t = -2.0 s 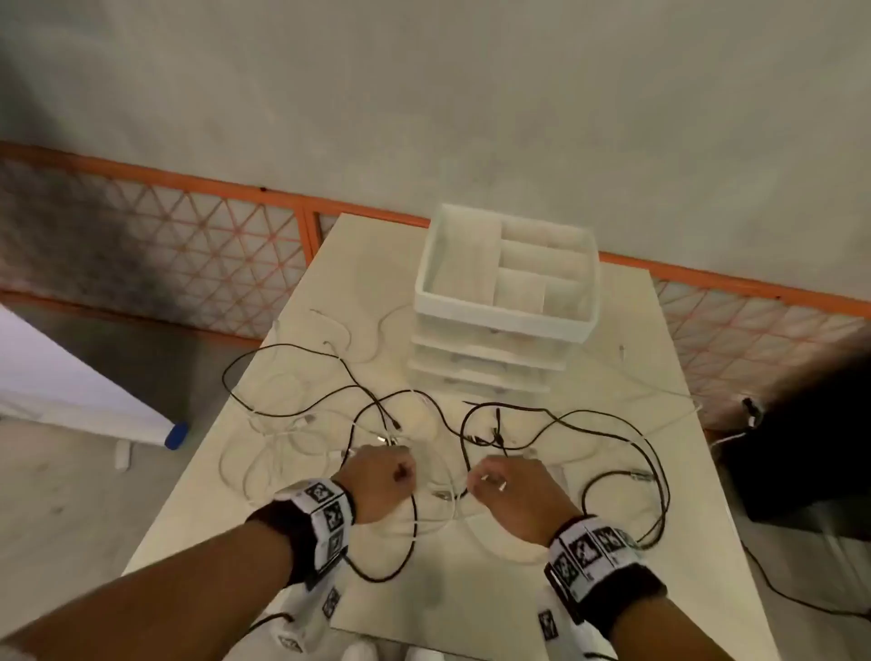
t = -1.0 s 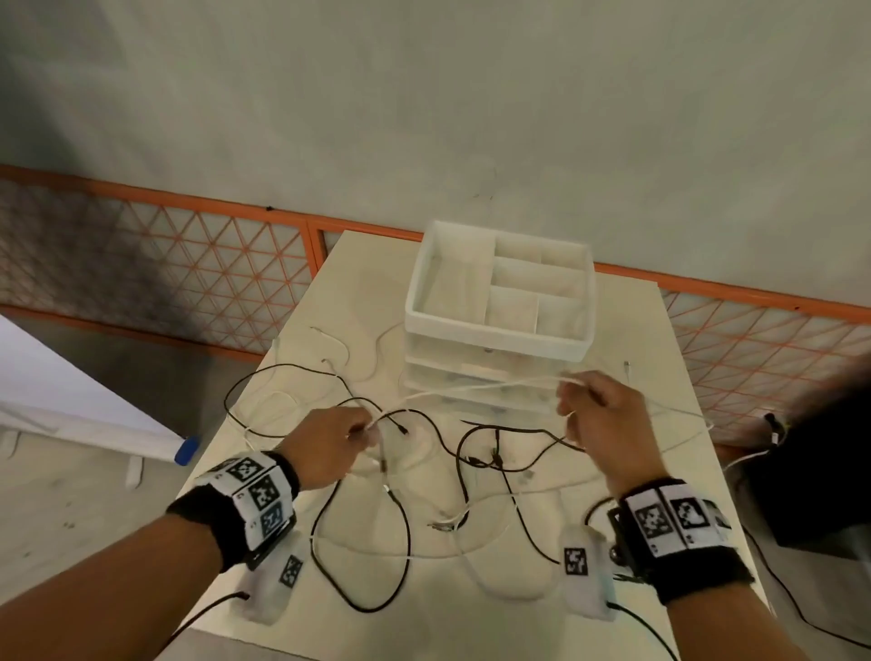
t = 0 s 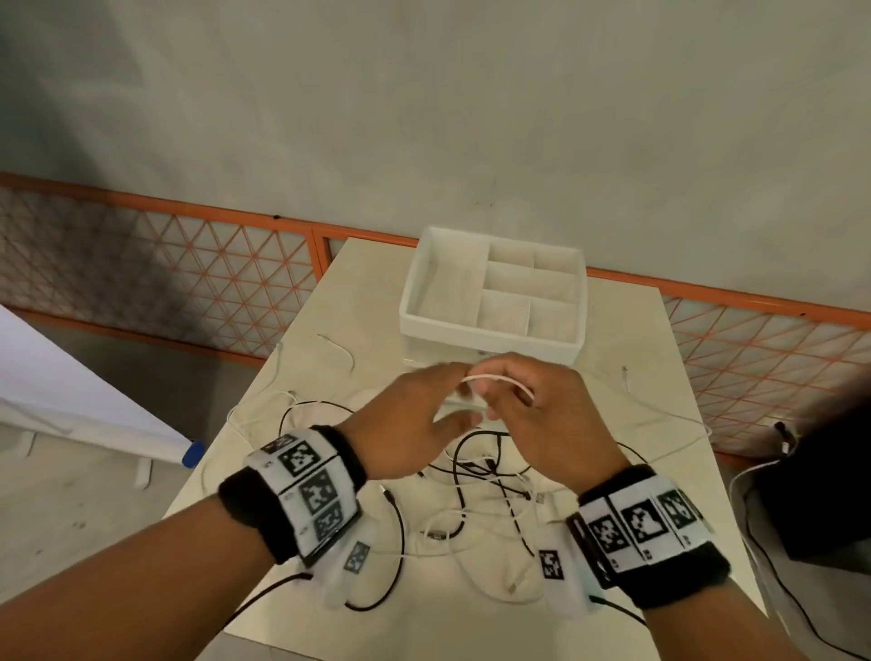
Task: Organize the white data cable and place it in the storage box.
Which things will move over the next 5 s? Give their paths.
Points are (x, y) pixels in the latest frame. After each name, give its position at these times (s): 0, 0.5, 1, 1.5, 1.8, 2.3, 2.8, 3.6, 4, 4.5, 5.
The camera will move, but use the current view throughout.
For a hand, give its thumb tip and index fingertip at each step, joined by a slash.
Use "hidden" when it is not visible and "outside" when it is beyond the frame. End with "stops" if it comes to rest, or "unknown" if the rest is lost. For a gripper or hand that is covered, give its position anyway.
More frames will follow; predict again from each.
white data cable: (497, 379) (414, 348) (385, 372) (355, 363) (372, 375) (339, 380) (362, 334) (494, 234) (508, 345) (430, 352) (434, 330)
left hand: (472, 410)/(480, 388) (272, 330)/(285, 349) (244, 453)/(215, 437) (277, 444)/(270, 446) (337, 436)/(332, 444) (280, 420)/(240, 430) (321, 340)/(318, 346) (428, 236)/(415, 287) (416, 302)/(411, 328) (433, 297)/(444, 323) (405, 298)/(427, 322)
right hand: (484, 378)/(468, 380) (521, 431)/(516, 461) (437, 332)/(464, 382) (392, 409)/(430, 433) (416, 398)/(444, 434) (387, 404)/(408, 431) (414, 331)/(404, 335) (577, 270)/(573, 298) (640, 341)/(650, 355) (440, 419)/(453, 390) (479, 266)/(452, 295)

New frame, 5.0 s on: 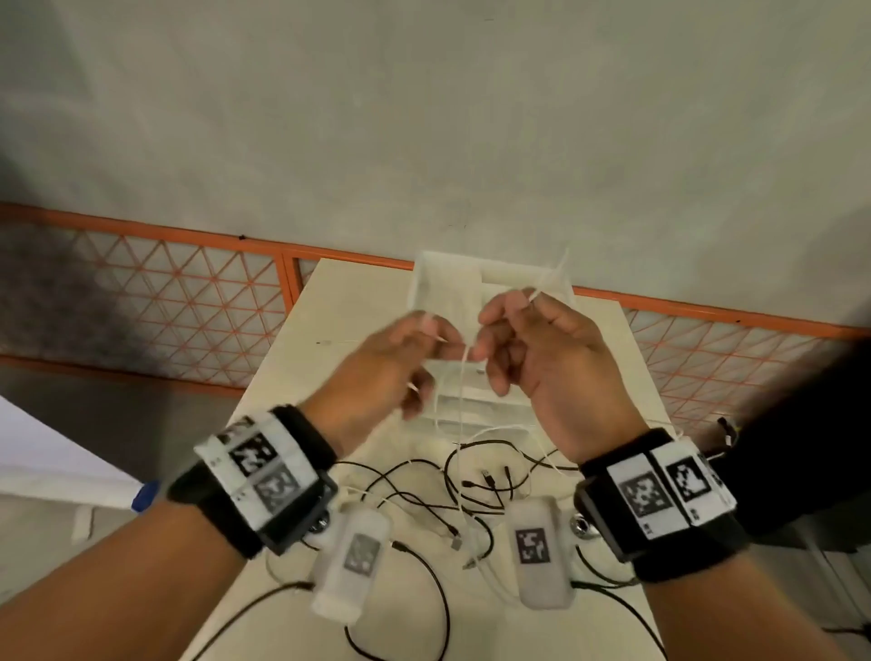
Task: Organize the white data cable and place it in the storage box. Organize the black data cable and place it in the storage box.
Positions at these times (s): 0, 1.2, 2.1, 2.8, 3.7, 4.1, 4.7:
white data cable: (465, 357) (490, 352) (535, 385) (562, 433) (553, 426) (520, 452) (485, 431)
thin black data cable: (576, 444) (576, 444) (576, 444) (576, 444) (548, 461) (490, 395) (520, 381)
left hand: (431, 326)/(452, 348) (439, 365)/(452, 400) (423, 440)/(434, 470) (435, 453)/(449, 465) (458, 428)/(456, 452) (460, 404)/(462, 432) (402, 422)/(406, 442)
right hand: (512, 295)/(487, 324) (565, 307)/(557, 331) (631, 309)/(632, 307) (528, 569)/(525, 558) (490, 505)/(482, 511) (529, 375)/(529, 362) (646, 338)/(635, 343)

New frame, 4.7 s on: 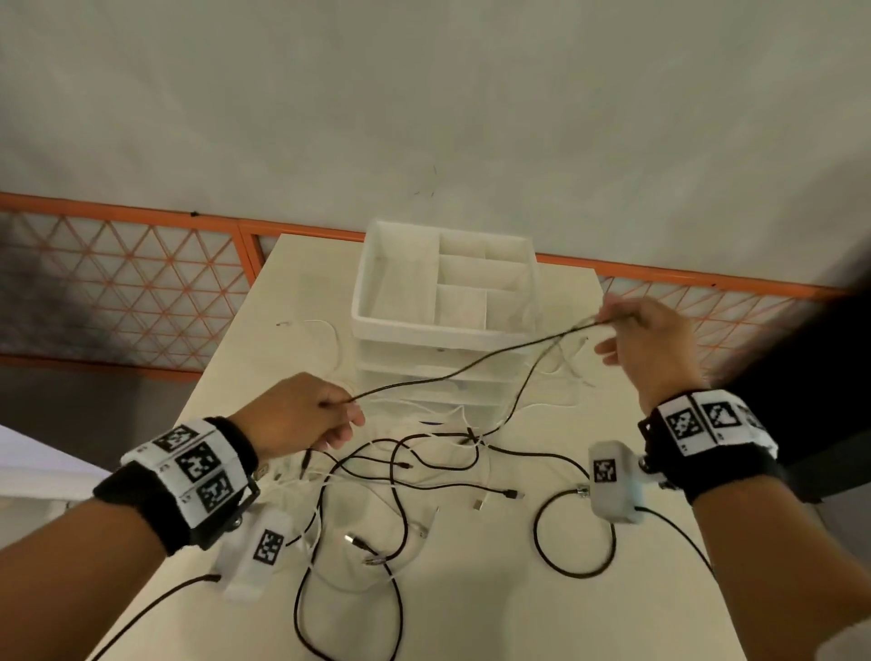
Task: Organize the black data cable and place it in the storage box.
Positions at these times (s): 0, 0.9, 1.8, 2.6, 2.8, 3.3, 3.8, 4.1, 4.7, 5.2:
white data cable: (442, 412) (463, 403) (463, 399) (477, 417) (478, 421) hidden hidden hidden (498, 413) (485, 403)
thin black data cable: (483, 357) (511, 353) (498, 399) (483, 422) (484, 424) (399, 373) (498, 403) (494, 401) (513, 414) (533, 401)
thick black braided cable: (544, 457) (544, 457) (544, 457) (544, 457) (544, 457) (415, 417) (501, 295) (474, 299) (507, 297) (506, 324)
left hand: (353, 407)/(359, 427) (385, 373)/(395, 397) (388, 360)/(398, 386) (356, 437)/(369, 458) (379, 434)/(359, 456) (348, 385)/(355, 404) (399, 403)/(405, 422) (432, 325)/(439, 346) (429, 396)/(438, 414) (468, 324)/(468, 358)
right hand: (609, 307)/(598, 313) (592, 340)/(608, 282) (571, 429)/(555, 387) (490, 465)/(488, 444) (431, 521)/(393, 497) (430, 375)/(431, 405) (668, 226)/(632, 245) (583, 267)/(553, 290) (653, 255)/(627, 264) (521, 302)/(518, 306)

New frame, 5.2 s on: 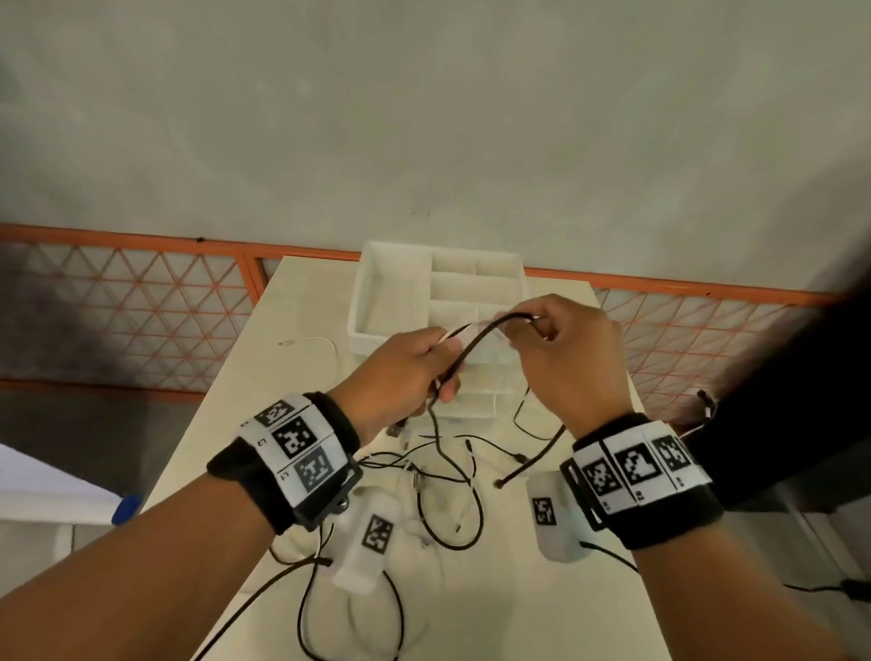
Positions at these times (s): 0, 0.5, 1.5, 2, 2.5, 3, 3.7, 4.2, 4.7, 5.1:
white data cable: (478, 413) (465, 404) (463, 397) (474, 391) (481, 356) (486, 385) (462, 400) hidden hidden hidden
thin black data cable: (520, 409) (472, 420) (483, 423) (484, 417) (482, 369) (487, 406) (458, 398) (464, 439) (455, 436) (455, 435)
thick black braided cable: (483, 334) (493, 332) (483, 349) (494, 398) (481, 365) (487, 403) (465, 396) (470, 442) (461, 439) (461, 437)
flat white data cable: (452, 584) (452, 584) (452, 584) (452, 584) (452, 584) (452, 584) (455, 552) (478, 344) (469, 350) (458, 361)
left hand: (455, 337)/(456, 369) (370, 400)/(378, 422) (406, 374)/(416, 402) (391, 347)/(399, 382) (418, 301)/(433, 340) (370, 428)/(383, 452) (361, 319)/(364, 345) (390, 396)/(388, 416) (385, 375)/(390, 400) (384, 368)/(377, 386)
right hand: (505, 314)/(502, 318) (613, 267)/(590, 238) (557, 302)/(535, 302) (556, 420)/(532, 383) (520, 400)/(539, 425) (545, 379)/(549, 340) (442, 496)/(423, 472) (549, 284)/(554, 256) (553, 293)/(554, 303) (594, 334)/(585, 363)

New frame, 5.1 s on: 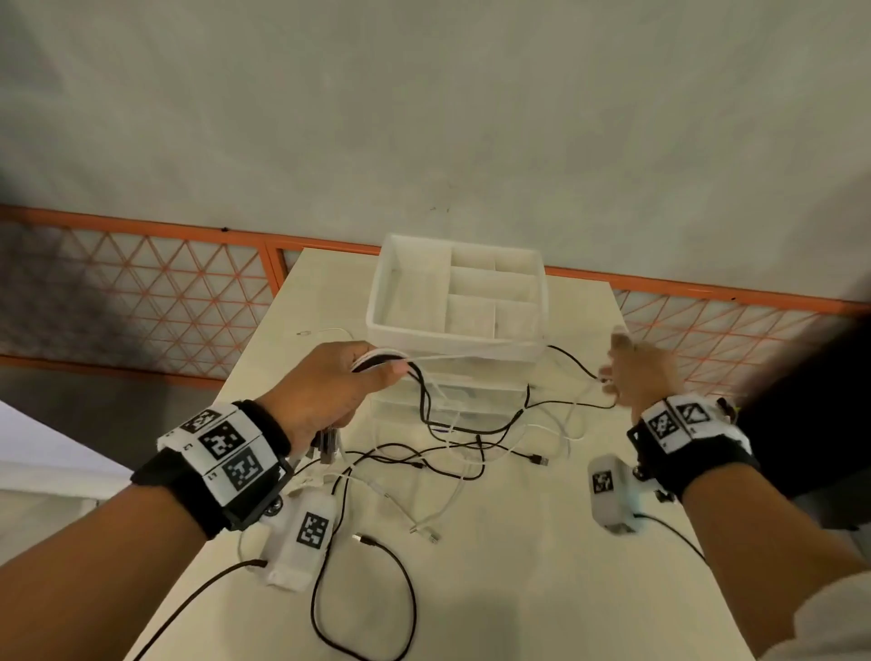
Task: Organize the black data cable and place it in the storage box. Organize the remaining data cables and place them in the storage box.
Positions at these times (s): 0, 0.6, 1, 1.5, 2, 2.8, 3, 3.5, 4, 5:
white data cable: hidden hidden hidden hidden (474, 389) (461, 412) (457, 417) (479, 444) (476, 438) hidden
thin black data cable: (470, 429) (474, 421) (476, 430) (487, 426) (481, 398) (458, 421) (458, 424) (478, 433) (476, 429) (488, 390)
thick black braided cable: (476, 431) (481, 420) (483, 427) (493, 423) (481, 396) (457, 418) (458, 422) (478, 431) (475, 426) (488, 387)
flat white data cable: (476, 354) (497, 285) (533, 285) (481, 382) (470, 389) (457, 414) (456, 416) (473, 441) (461, 437) (466, 375)
black data cable: (340, 647) (340, 647) (340, 647) (340, 647) (340, 647) (340, 647) (340, 647) (340, 647) (395, 572) (481, 352)
left hand: (402, 359)/(394, 377) (379, 338)/(372, 364) (401, 344)/(399, 371) (431, 337)/(437, 358) (395, 309)/(379, 358) (434, 405)/(420, 434) (394, 438)/(402, 462) (375, 459)/(368, 470) (377, 427)/(383, 443) (419, 325)/(409, 343)
right hand: (613, 334)/(602, 364) (618, 201)/(608, 233) (624, 177)/(655, 210) (569, 392)/(558, 350) (553, 438)/(564, 447) (439, 457)/(446, 446) (497, 401)/(498, 396) (388, 570)/(410, 562) (417, 489)/(406, 490) (525, 453)/(532, 475)

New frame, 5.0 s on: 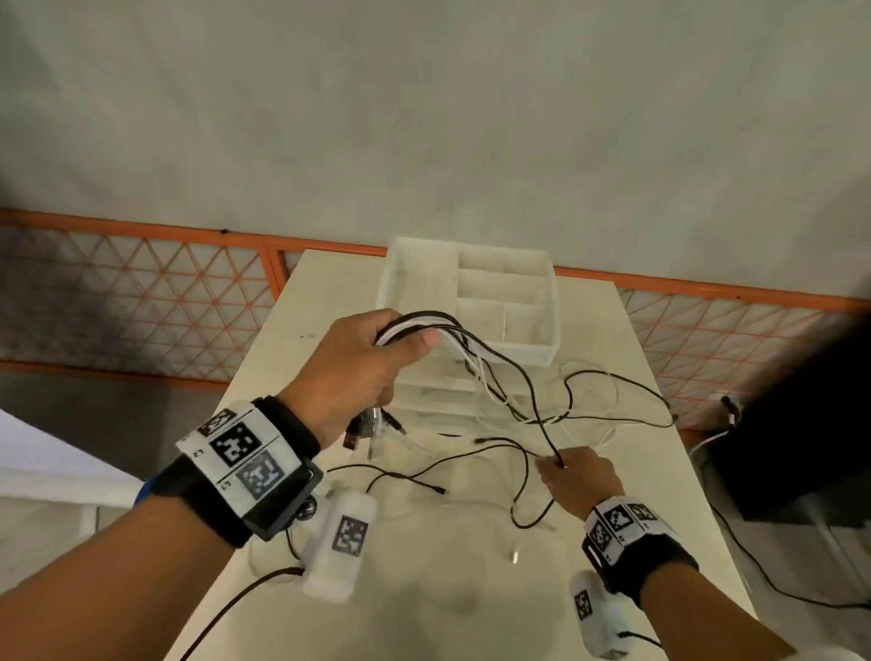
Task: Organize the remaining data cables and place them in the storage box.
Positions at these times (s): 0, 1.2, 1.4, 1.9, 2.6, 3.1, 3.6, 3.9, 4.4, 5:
thin black data cable: (504, 398) (476, 421) (479, 424) (487, 431) (479, 403) (473, 442) (496, 442) (548, 429) (491, 434) (462, 343)
thick black braided cable: (504, 395) (489, 430) (486, 429) (494, 435) (479, 400) (472, 432) (495, 434) (554, 428) (491, 428) (462, 339)
flat white data cable: (490, 388) (455, 407) (445, 411) (453, 426) (474, 403) (467, 443) (469, 438) (415, 398) (464, 431) (456, 347)
black data cable: (517, 371) (505, 327) (507, 372) (514, 376) (481, 396) (469, 431) (487, 434) (407, 393) (482, 428) (464, 337)
thin black data cable: (395, 474) (395, 474) (395, 474) (395, 474) (395, 474) (395, 474) (409, 496) (411, 423) (471, 401) (473, 391)
left hand: (432, 332)/(421, 351) (373, 316)/(393, 363) (366, 335)/(381, 370) (387, 358)/(395, 384) (469, 373)/(429, 411) (363, 463)/(372, 476) (378, 440)/(379, 453) (406, 404)/(415, 415) (377, 412)/(380, 430) (450, 353)/(459, 364)
right hand: (536, 458)/(543, 481) (609, 382)/(602, 373) (627, 390)/(618, 390) (597, 410)/(646, 377) (447, 423)/(452, 420) (505, 448)/(515, 407) (471, 506)/(460, 500) (449, 422)/(441, 427) (553, 358)/(524, 345) (484, 390)/(475, 409)

